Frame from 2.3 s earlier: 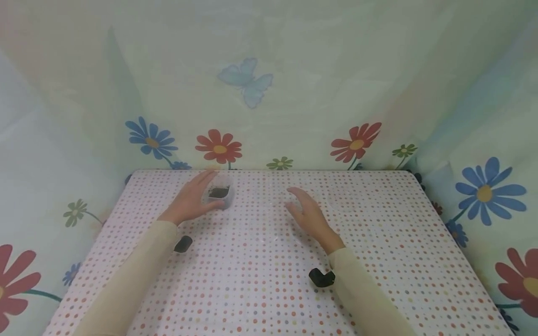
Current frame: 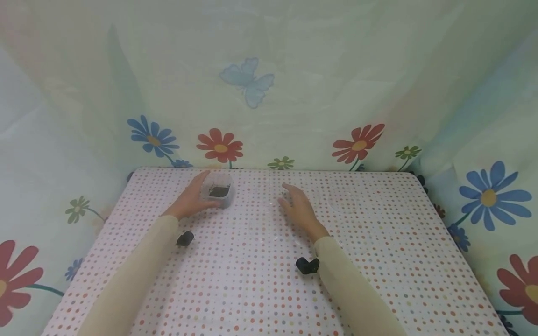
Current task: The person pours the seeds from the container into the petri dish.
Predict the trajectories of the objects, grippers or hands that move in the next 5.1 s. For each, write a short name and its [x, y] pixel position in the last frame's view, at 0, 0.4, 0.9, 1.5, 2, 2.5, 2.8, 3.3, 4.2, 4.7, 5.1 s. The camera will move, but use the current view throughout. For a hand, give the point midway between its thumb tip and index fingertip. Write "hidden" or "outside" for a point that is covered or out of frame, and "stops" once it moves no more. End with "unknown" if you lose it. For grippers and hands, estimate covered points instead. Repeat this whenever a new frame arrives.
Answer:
clear plastic seed container: [218, 189] [218, 189] [218, 188] [219, 188] [223, 187] [227, 186] [230, 185] [234, 183] [240, 182] [243, 182] [247, 181]
left hand: [226, 187] [228, 187] [228, 187] [230, 185] [234, 184] [237, 184] [239, 182] [244, 179] [249, 178] [253, 179] [257, 178]

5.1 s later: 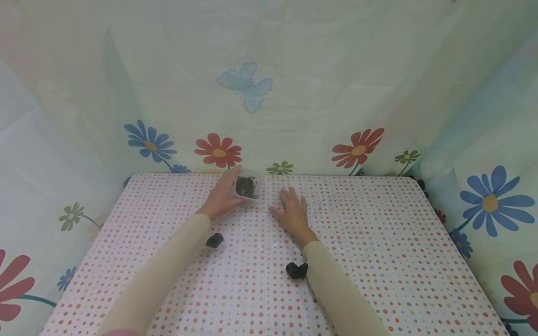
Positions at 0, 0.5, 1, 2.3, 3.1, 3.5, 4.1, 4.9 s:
clear plastic seed container: [246, 186] [251, 185] [254, 185] [259, 187] [258, 185] [259, 184] [261, 183] [263, 183]
left hand: [256, 183] [260, 182] [262, 182] [269, 182] [271, 181] [272, 180] [275, 180] [279, 183]

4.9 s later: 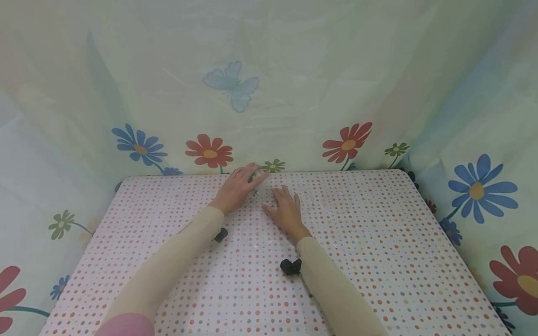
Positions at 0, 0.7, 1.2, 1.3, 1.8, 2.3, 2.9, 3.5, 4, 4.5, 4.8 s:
clear plastic seed container: [256, 182] [257, 183] [258, 182] [259, 182] [258, 183] [255, 182] [256, 182] [258, 182] [262, 181] [268, 181] [271, 181]

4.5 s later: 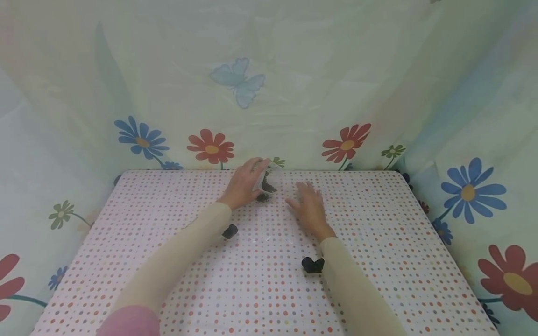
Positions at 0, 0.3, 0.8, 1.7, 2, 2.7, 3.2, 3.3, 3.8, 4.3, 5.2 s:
clear plastic seed container: [268, 178] [271, 179] [274, 178] [278, 180] [278, 180] [279, 181] [283, 180] [284, 180] [288, 179] stops
left hand: [277, 175] [280, 175] [284, 175] [288, 176] [288, 176] [289, 177] [294, 176] [296, 176] [298, 176] [300, 178] [306, 177]
right hand: [304, 191] [309, 192] [314, 193] [316, 197] unknown

